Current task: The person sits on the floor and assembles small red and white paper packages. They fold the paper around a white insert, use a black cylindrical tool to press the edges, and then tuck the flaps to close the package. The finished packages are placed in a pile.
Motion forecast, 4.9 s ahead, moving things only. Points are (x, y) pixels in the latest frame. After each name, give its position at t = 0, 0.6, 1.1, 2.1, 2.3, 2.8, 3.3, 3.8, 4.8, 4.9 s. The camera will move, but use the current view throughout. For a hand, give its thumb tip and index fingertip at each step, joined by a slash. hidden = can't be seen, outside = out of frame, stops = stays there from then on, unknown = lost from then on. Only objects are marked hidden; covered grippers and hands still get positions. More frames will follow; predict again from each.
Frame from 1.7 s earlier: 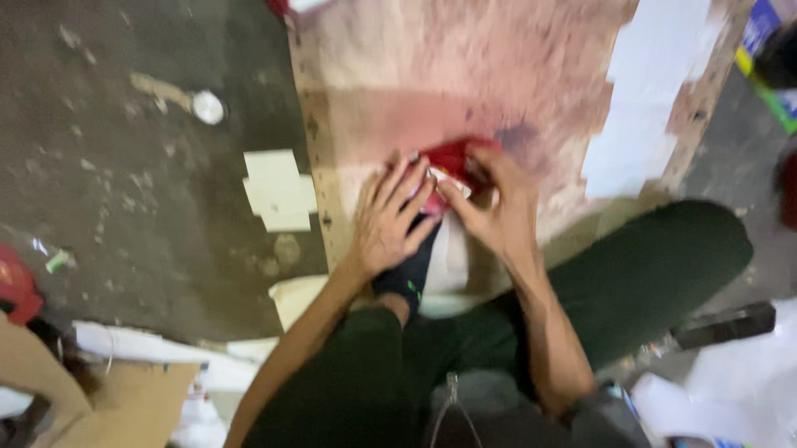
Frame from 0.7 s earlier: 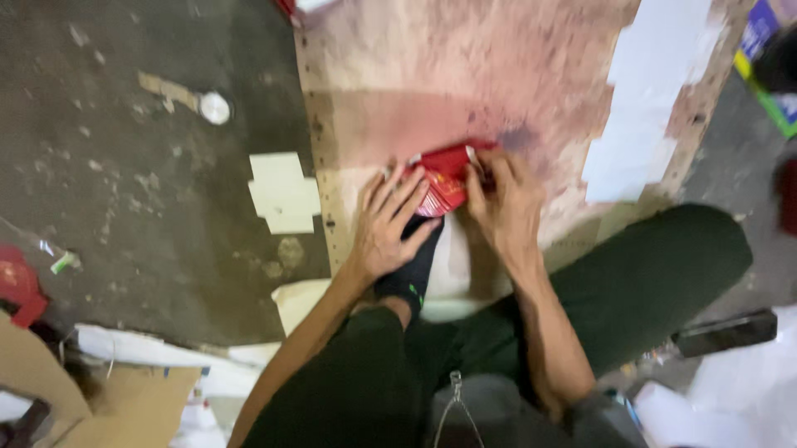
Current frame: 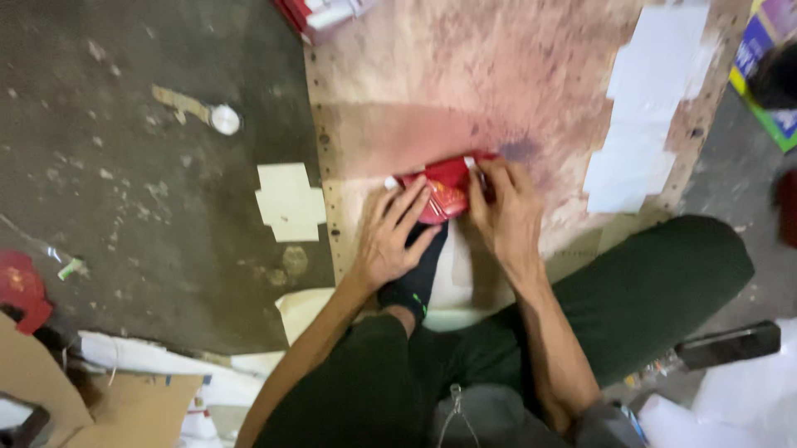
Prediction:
stack of red paper package blanks with white tabs: (445, 187) (446, 187) (448, 180) (443, 167) (440, 174) (442, 175) (449, 168) (445, 170) (447, 177) (446, 184)
left hand: (435, 226)/(423, 184) (433, 233)/(424, 191) (431, 229)/(422, 187) (430, 221)/(415, 182) (431, 220)/(419, 180) (428, 218)/(418, 182) (426, 221)/(414, 181) (426, 221)/(412, 182) (419, 221)/(409, 190) (415, 215)/(412, 190)
right hand: (469, 175)/(476, 161) (446, 196)/(462, 173) (441, 195)/(460, 170) (431, 184)/(448, 158) (425, 190)/(453, 154) (427, 192)/(457, 148) (429, 187)/(448, 159) (430, 186)/(445, 158) (432, 185)/(444, 165) (439, 183)/(440, 166)

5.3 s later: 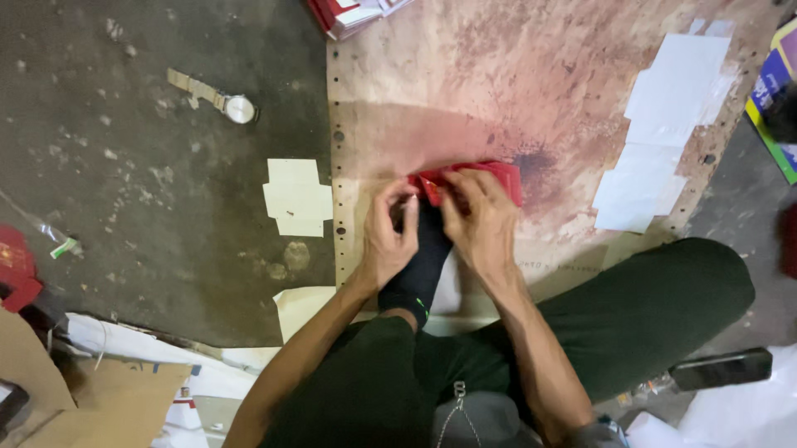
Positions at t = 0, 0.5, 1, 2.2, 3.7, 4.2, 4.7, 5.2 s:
stack of red paper package blanks with white tabs: (461, 182) (471, 169) (470, 177) (481, 195) (454, 160) (492, 205) (460, 132) (479, 149)
left hand: (414, 189)/(407, 168) (462, 170)/(450, 142) (441, 173)/(435, 133) (456, 206)/(472, 166) (448, 168)/(452, 151) (475, 220)/(473, 194) (461, 140)/(449, 119) (460, 169)/(459, 143)
right hand: (449, 182)/(455, 160) (474, 190)/(492, 170) (484, 177)/(489, 167) (554, 193)/(604, 169) (465, 204)/(491, 153) (545, 179)/(510, 172) (442, 166)/(496, 110) (496, 167)/(507, 134)

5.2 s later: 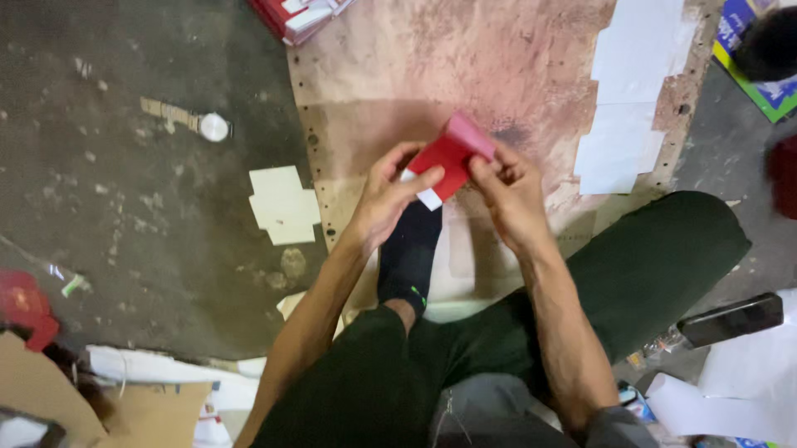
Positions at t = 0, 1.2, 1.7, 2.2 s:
stack of red paper package blanks with white tabs: (447, 159) (439, 185) (425, 146) outside
left hand: (431, 180)/(430, 156) (429, 202)/(438, 187) (416, 148)/(418, 138) outside
right hand: (464, 174)/(472, 142) (505, 156)/(509, 117) unknown

